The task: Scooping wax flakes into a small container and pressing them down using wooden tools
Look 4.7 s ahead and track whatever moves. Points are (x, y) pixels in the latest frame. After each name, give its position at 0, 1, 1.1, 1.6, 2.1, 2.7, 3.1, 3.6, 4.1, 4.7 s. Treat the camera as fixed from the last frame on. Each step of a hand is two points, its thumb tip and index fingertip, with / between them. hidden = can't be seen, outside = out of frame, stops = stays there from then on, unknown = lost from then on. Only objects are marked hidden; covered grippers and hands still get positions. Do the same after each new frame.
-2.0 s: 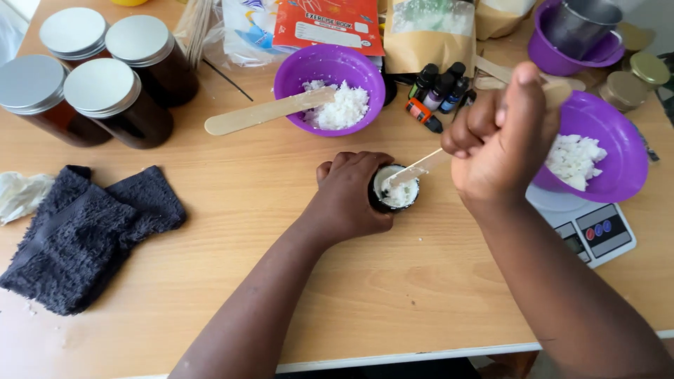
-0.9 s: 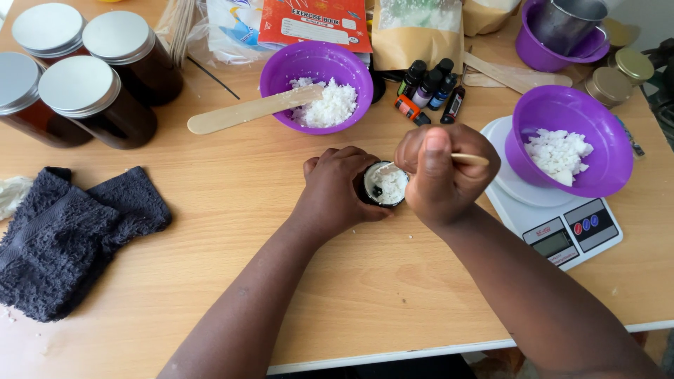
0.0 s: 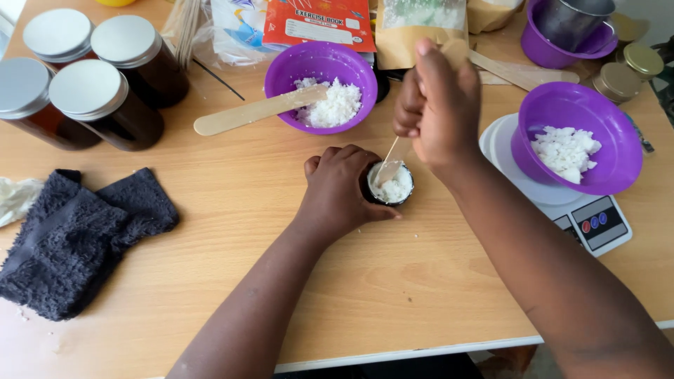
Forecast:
flat wooden spatula: (419, 116) (434, 174) (433, 166) (423, 141) (411, 119) (419, 125) (470, 149) (456, 165) (437, 152) (415, 117)
right hand: (423, 47)/(432, 90) (422, 148)/(413, 180) (423, 139)/(409, 177) (423, 97)/(414, 141) (406, 53)/(409, 101) (413, 61)/(425, 107) (508, 111)/(485, 150) (468, 134)/(456, 169) (441, 118)/(427, 155) (417, 52)/(419, 97)

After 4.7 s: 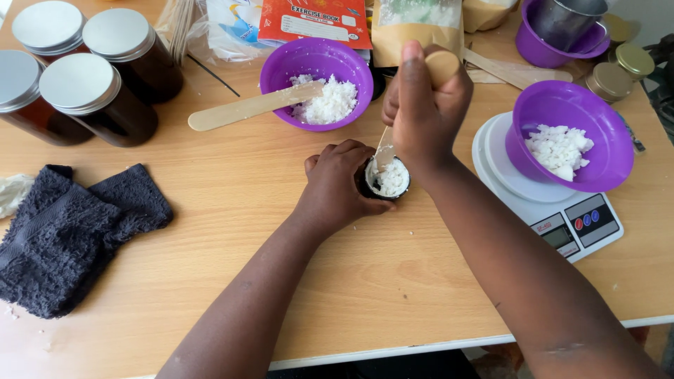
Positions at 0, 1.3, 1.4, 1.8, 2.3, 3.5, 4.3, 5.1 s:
small black candle jar: (385, 179) (384, 175) (383, 176) (377, 176) (381, 177) (324, 74) (328, 17) (329, 10)
flat wooden spatula: (411, 114) (448, 167) (436, 179) (418, 153) (391, 116) (436, 57) (418, 49) (435, 43)
left hand: (395, 214)/(378, 158) (389, 209)/(376, 158) (390, 208)/(377, 158) (387, 208)/(376, 160) (393, 214)/(368, 172) (301, 98)/(333, 35) (289, 41)/outside (300, 29)/outside
right hand: (413, 48)/(415, 93) (461, 141)/(450, 180) (438, 160)/(432, 190) (399, 126)/(398, 165) (377, 47)/(389, 91) (456, 42)/(438, 44) (443, 53)/(435, 53) (461, 38)/(445, 46)

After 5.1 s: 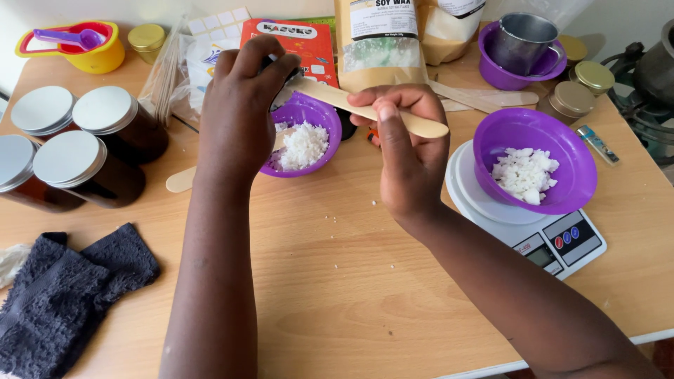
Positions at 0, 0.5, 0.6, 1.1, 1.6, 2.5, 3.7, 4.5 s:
small black candle jar: (280, 81) (275, 78) (263, 67) (244, 66) (296, 123) (366, 237) stops
flat wooden spatula: (368, 108) (369, 115) (372, 106) (393, 79) (389, 82) (371, 93) (319, 136) (350, 120)
flat wooden spatula: (187, 179) (187, 179) (187, 179) (187, 179) (187, 179) (187, 179) (243, 156) (228, 154)
left hand: (259, 96)/(294, 58) (253, 88)/(284, 48) (243, 100)/(259, 33) (241, 95)/(227, 35) (300, 158)/(289, 125) (241, 162)/(234, 156) (201, 139)/(231, 138) (176, 144)/(206, 148)
right hand: (387, 104)/(379, 109) (386, 107)/(384, 115) (388, 95)/(381, 103) (419, 68)/(393, 73) (405, 66)/(384, 75) (388, 78)/(368, 84) (323, 135)/(313, 135) (362, 111)/(349, 119)

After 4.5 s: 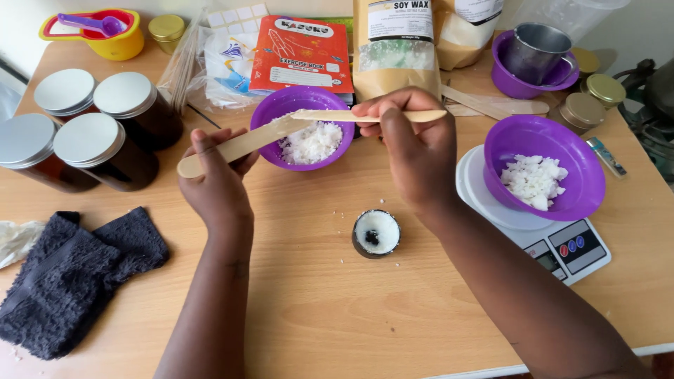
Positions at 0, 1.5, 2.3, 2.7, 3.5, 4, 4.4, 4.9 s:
flat wooden spatula: (369, 116) (327, 139) (331, 140) (350, 137) (347, 120) (380, 105) (369, 100) (348, 143)
flat wooden spatula: (246, 143) (252, 149) (250, 152) (244, 147) (259, 151) (239, 143) (290, 162) (286, 160)
left hand: (195, 131)/(222, 137) (205, 133)/(236, 147) (201, 137)/(229, 150) (189, 138)/(212, 151) (207, 136)/(237, 154) (192, 131)/(219, 145) (296, 165)/(303, 165) (283, 168)/(301, 167)
right hand: (381, 108)/(368, 115) (342, 150)/(318, 152) (351, 150)/(326, 155) (362, 142)/(340, 139) (351, 112)/(363, 119) (390, 85)/(403, 99) (382, 100)/(369, 91) (349, 148)/(337, 134)

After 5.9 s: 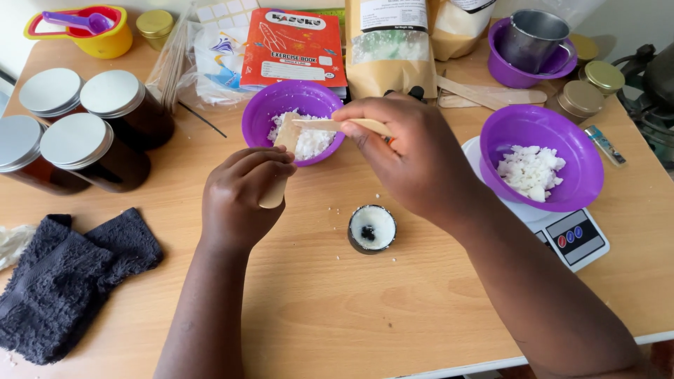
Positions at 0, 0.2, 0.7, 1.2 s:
flat wooden spatula: (281, 159) (275, 155) (267, 151) (253, 149)
left hand: (277, 167)/(294, 171) (277, 163)/(288, 168) (265, 162)/(279, 163) (251, 141)/(260, 147)
right hand: (345, 128)/(332, 117) (351, 118)/(342, 109) (358, 109)/(350, 107) (352, 124)/(336, 119)

